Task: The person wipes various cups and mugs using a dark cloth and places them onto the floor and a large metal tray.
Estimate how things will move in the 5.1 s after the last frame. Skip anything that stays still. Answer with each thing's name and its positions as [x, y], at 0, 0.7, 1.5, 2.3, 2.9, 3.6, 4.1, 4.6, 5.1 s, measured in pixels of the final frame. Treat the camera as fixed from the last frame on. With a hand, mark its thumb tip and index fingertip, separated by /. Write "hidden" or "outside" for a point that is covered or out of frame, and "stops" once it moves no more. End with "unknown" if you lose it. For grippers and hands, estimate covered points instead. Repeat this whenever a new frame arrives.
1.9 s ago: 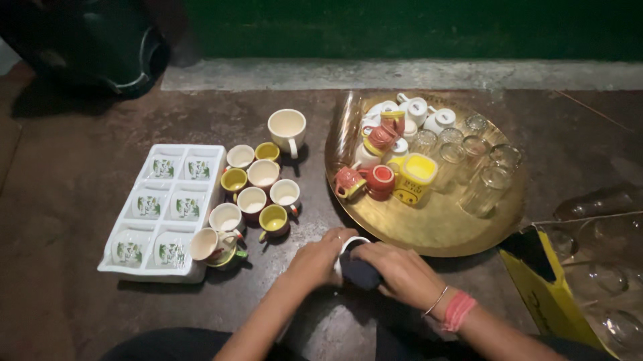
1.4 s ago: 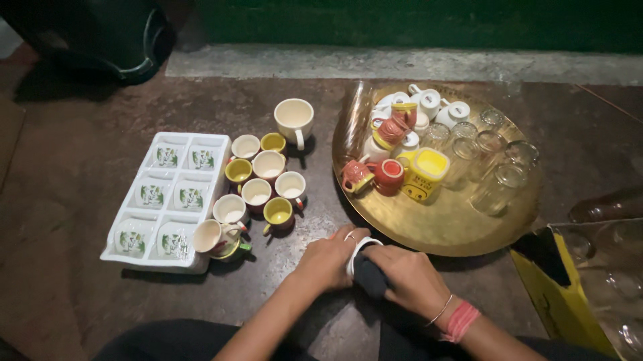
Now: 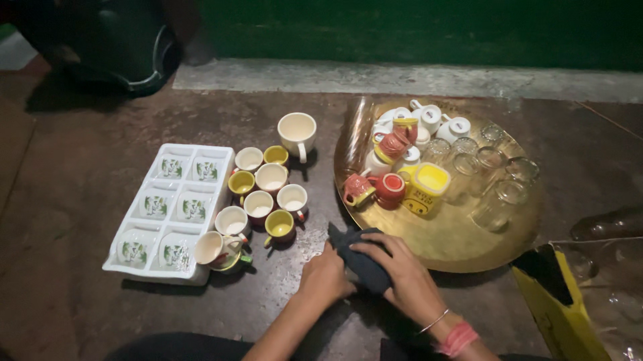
white and orange mug: [351, 271] [359, 260] [348, 257] [325, 254] [322, 261] [361, 251] [342, 253] [347, 270] [353, 278]
dark cloth: [362, 261] [384, 262] [407, 255] [409, 248] [353, 263] [395, 293] [377, 255] [373, 265] [389, 287]
left hand: [352, 290]/[339, 250] [359, 294]/[349, 239] [352, 289]/[340, 238] [364, 276]/[345, 245] [321, 221]/[321, 240] [351, 221]/[355, 239] [342, 226]/[336, 248] [349, 237]/[342, 255] [364, 249]/[351, 268]
right hand: [388, 285]/[357, 248] [382, 283]/[388, 245] [416, 229]/[400, 232] [418, 225]/[408, 222] [354, 274]/[356, 237] [383, 274]/[367, 275] [355, 278]/[376, 221] [349, 300]/[356, 236] [368, 274]/[362, 238]

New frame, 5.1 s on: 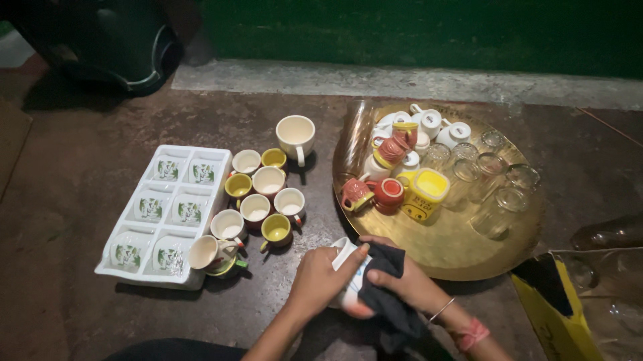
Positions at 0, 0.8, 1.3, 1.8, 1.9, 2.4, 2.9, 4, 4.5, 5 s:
white and orange mug: [352, 281] [350, 252] [352, 261] [356, 273] [355, 274] [344, 273] [350, 277] [346, 244] [363, 238] [357, 244]
dark cloth: [389, 291] [408, 278] [395, 268] [396, 272] [396, 273] [390, 274] [392, 277] [404, 271] [392, 277] [397, 294]
left hand: [363, 252]/[350, 270] [319, 216]/[336, 219] [327, 225]/[342, 235] [342, 232]/[353, 256] [341, 233]/[352, 256] [332, 234]/[343, 251] [337, 238]/[347, 253] [313, 220]/[331, 223] [370, 244]/[372, 236] [379, 272]/[354, 276]
right hand: [367, 277]/[362, 240] [405, 230]/[377, 237] [370, 288]/[382, 220] [373, 287]/[379, 233] [373, 284]/[378, 234] [373, 288]/[372, 236] [367, 301]/[377, 239] [393, 238]/[387, 228] [382, 266]/[385, 237] [379, 271]/[373, 256]

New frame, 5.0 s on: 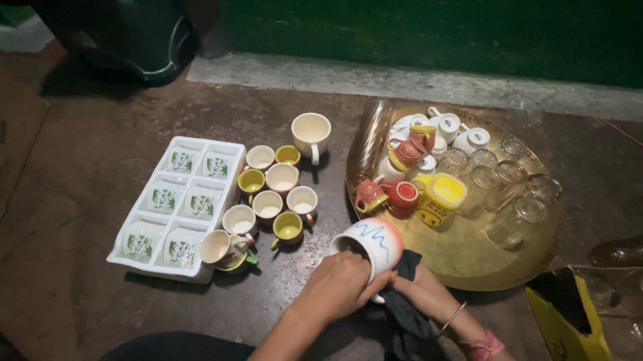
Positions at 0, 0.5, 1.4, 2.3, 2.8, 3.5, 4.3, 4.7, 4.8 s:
white and orange mug: [370, 248] [352, 240] [364, 281] [373, 274] [362, 252] [361, 252] [365, 250] stops
dark cloth: [407, 301] [404, 274] [398, 270] [425, 263] [376, 282] [375, 281] [370, 283] [370, 289] [374, 291]
left hand: [391, 278]/[365, 280] [372, 245]/[361, 256] [368, 243]/[369, 281] [360, 231]/[375, 258] [338, 217]/[378, 233] [353, 234]/[380, 244] [334, 224]/[368, 233] [334, 226]/[365, 236] [332, 222]/[361, 231]
right hand: [389, 276]/[383, 260] [405, 259]/[403, 236] [397, 285]/[390, 255] [427, 245]/[417, 225] [383, 293]/[369, 252] [382, 302]/[376, 256] [391, 308]/[367, 250] [389, 310]/[362, 263] [388, 306]/[367, 270]

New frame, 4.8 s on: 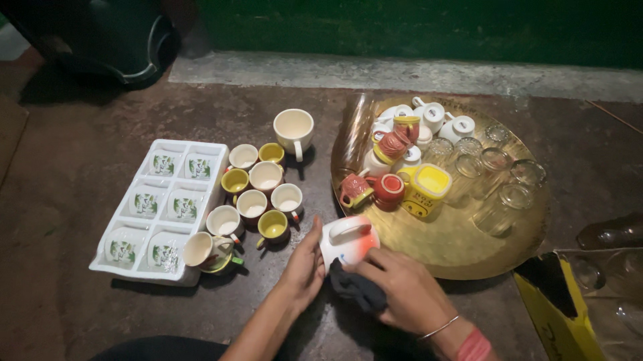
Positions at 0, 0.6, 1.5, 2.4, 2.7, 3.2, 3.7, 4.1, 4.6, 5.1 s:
white and orange mug: [349, 243] [348, 265] [353, 261] [333, 240] [322, 229] [332, 241] [333, 239] [317, 241] [336, 259] [324, 169]
dark cloth: [357, 287] [390, 254] [394, 264] [385, 262] [394, 253] [385, 268] [380, 267] [364, 282] [354, 296] [330, 207]
left hand: [315, 219]/[345, 227] [325, 219]/[375, 244] [330, 225]/[348, 249] [309, 214]/[327, 221] [293, 208]/[309, 207] [306, 216]/[320, 213] [312, 208]/[330, 223] [340, 253]/[323, 256] [329, 279]/[330, 282] [251, 180]/[251, 177]
right hand: [371, 301]/[349, 266] [374, 267]/[384, 230] [382, 244]/[378, 236] [383, 279]/[359, 248] [396, 254]/[389, 226] [378, 276]/[373, 250] [375, 278]/[372, 254] [365, 299]/[352, 252] [352, 312]/[347, 268] [344, 209]/[348, 178]

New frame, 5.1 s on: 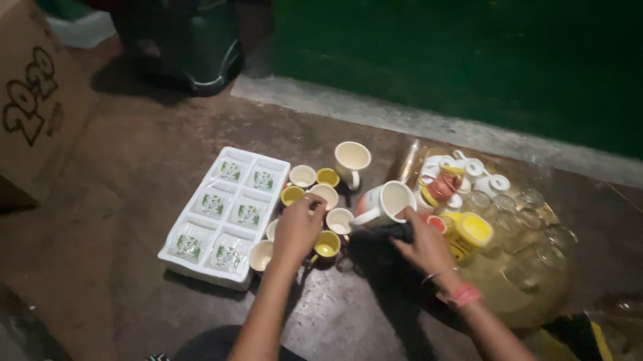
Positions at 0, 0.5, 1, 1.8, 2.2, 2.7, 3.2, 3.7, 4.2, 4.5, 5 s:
white and orange mug: [386, 205] [378, 198] [368, 194] [359, 199] stops
dark cloth: [382, 239] [375, 225] [364, 218] [361, 246] [362, 229] [321, 160] [310, 169] [313, 172] [338, 164] [326, 172] [412, 195]
small red cup with white inside: [340, 222] [340, 222] [340, 222] [340, 222] [345, 217] [305, 126] [302, 139] [299, 151] [319, 158] stops
left hand: [327, 204]/[324, 201] [325, 197]/[325, 197] [318, 195]/[318, 194] [319, 197]/[320, 196] [314, 185]/[311, 181] [298, 178]/[287, 171] [303, 177]/[298, 171] [302, 176]/[301, 170] [301, 174]/[301, 168] [300, 174]/[299, 169] [300, 179]/[300, 174]
right hand: [394, 243]/[403, 216] [379, 223]/[391, 205] [373, 218]/[380, 199] [355, 257]/[356, 241] [355, 240]/[357, 226] [302, 138]/[313, 137] [292, 150]/[308, 155] [307, 155]/[315, 150] [323, 148]/[326, 147] [316, 163]/[311, 161] [403, 178]/[407, 157]

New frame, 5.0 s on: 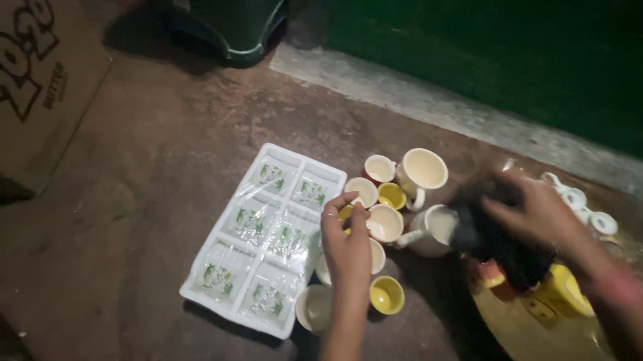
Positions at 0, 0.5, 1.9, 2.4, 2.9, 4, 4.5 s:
dark cloth: [497, 231] outside outside outside outside outside [553, 254]
yellow square smiley mug: [558, 294] [558, 294] [558, 294] [558, 294] [558, 294] [558, 294] [538, 293]
left hand: [359, 207]/[357, 197] [394, 227]/[390, 217] [423, 202]/[399, 184] [418, 204]/[388, 191] outside outside/[483, 353] outside/[475, 354]
right hand: [488, 207]/[492, 176] [535, 345]/[538, 326] [541, 326]/[540, 310] [552, 332]/[552, 317] [550, 322]/[547, 311] outside/[509, 330] [548, 277]/[576, 246]

